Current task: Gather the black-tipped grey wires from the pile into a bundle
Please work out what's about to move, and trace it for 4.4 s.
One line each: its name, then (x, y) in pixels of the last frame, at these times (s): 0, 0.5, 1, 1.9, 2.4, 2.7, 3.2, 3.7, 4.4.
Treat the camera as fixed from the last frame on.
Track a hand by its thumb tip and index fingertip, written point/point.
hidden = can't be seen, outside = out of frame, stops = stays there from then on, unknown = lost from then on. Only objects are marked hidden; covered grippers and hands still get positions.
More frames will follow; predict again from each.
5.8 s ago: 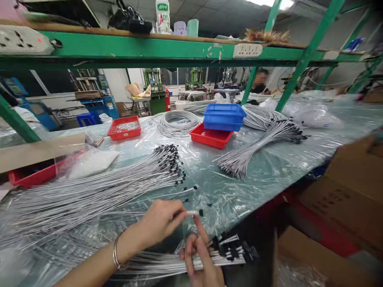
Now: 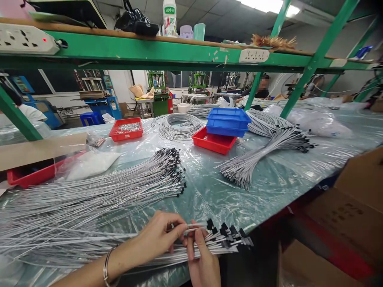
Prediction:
left hand: (187, 222)/(186, 234) (172, 189)/(169, 189) (165, 176)/(161, 183) (172, 193)/(170, 192) (190, 220)/(182, 224) (180, 199)/(175, 199) (173, 183)/(171, 188) (184, 237)/(188, 236) (180, 211)/(175, 219)
right hand: (197, 229)/(190, 223) (204, 228)/(196, 241) (203, 225)/(197, 241) (207, 227)/(198, 239) (200, 227)/(192, 216) (205, 231)/(196, 236) (207, 228)/(198, 243) (201, 230)/(192, 227) (205, 231)/(196, 242)

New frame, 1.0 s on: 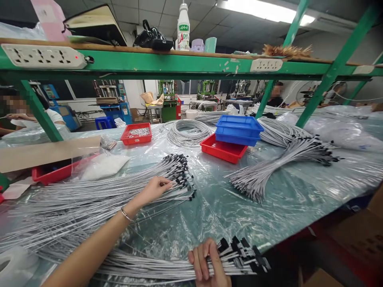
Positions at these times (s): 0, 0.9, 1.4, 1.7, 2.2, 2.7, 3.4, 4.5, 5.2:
left hand: (173, 183)/(168, 190) (180, 201)/(177, 200) (198, 232)/(190, 235) (187, 208)/(183, 207) (180, 191)/(179, 195) (192, 250)/(196, 249) (188, 221)/(182, 229) (180, 193)/(176, 197) (186, 242)/(176, 252)
right hand: (212, 239)/(205, 257) (216, 242)/(206, 254) (208, 241)/(199, 228) (215, 246)/(204, 250) (216, 243)/(206, 259) (209, 244)/(200, 239) (214, 247)/(204, 257) unknown

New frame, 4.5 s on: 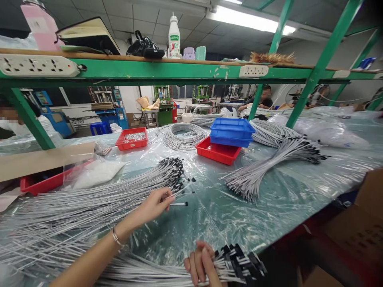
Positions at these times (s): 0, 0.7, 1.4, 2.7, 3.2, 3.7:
left hand: (175, 197)/(171, 202) (181, 248)/(172, 258) (171, 196)/(169, 198) (173, 205)/(170, 207) (179, 207)/(176, 209) (167, 188)/(165, 192)

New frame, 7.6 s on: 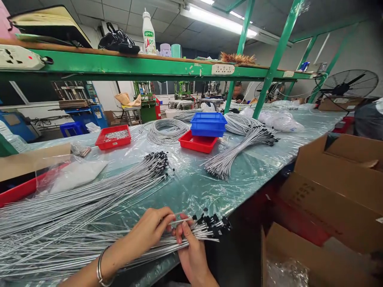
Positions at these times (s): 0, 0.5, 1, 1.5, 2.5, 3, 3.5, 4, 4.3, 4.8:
bundle of black-tipped grey wires: (162, 248) (162, 246) (159, 240) (157, 243) (159, 241) (156, 244) stops
left hand: (174, 217)/(172, 228) (176, 211)/(175, 215) (162, 189)/(160, 187) (159, 185)/(158, 184) (161, 192)/(157, 186) (172, 202)/(170, 205) (155, 184)/(152, 185) (166, 193)/(165, 198) (169, 207)/(168, 208) (157, 188)/(155, 189)
right hand: (185, 222)/(181, 217) (183, 225)/(185, 212) (194, 217)/(187, 229) (193, 218)/(186, 232) (190, 216)/(183, 224) (184, 218)/(182, 212) (192, 220)/(186, 234) (187, 219)/(183, 208) (191, 219)/(185, 227) (188, 220)/(185, 224)

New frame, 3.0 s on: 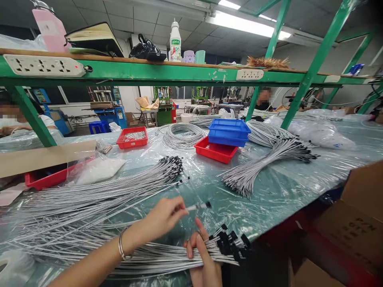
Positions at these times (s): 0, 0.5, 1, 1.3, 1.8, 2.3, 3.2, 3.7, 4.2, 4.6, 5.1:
left hand: (187, 214)/(184, 217) (168, 190)/(165, 190) (181, 204)/(179, 208) (184, 219)/(182, 220) (170, 194)/(168, 195) (202, 238)/(202, 243) (164, 193)/(162, 197) (165, 185)/(162, 189) (184, 233)/(185, 233) (192, 242)/(187, 247) (185, 212)/(181, 218)
right hand: (200, 236)/(197, 228) (209, 240)/(200, 254) (203, 238)/(198, 223) (207, 239)/(199, 246) (204, 239)/(200, 242) (206, 238)/(197, 233) (207, 239)/(199, 244) (208, 239)/(200, 249) (205, 238)/(197, 230) (202, 241)/(197, 229) (207, 238)/(198, 240)

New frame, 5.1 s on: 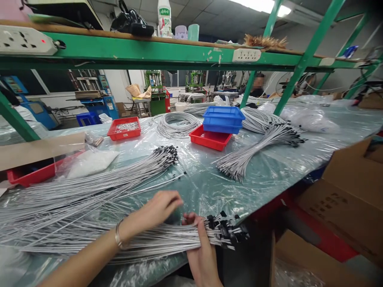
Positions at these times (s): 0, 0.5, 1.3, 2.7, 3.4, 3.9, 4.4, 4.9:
left hand: (181, 198)/(177, 203) (175, 191)/(174, 194) (173, 187)/(170, 190) (163, 175)/(160, 175) (187, 206)/(185, 212) (161, 174)/(159, 174) (159, 172)/(160, 174) (165, 174)/(163, 180)
right hand: (202, 219)/(194, 222) (198, 218)/(194, 211) (197, 208)/(196, 200) (203, 213)/(197, 219) (199, 214)/(196, 206) (206, 216)/(199, 224) (204, 215)/(200, 225) (203, 215)/(198, 220)

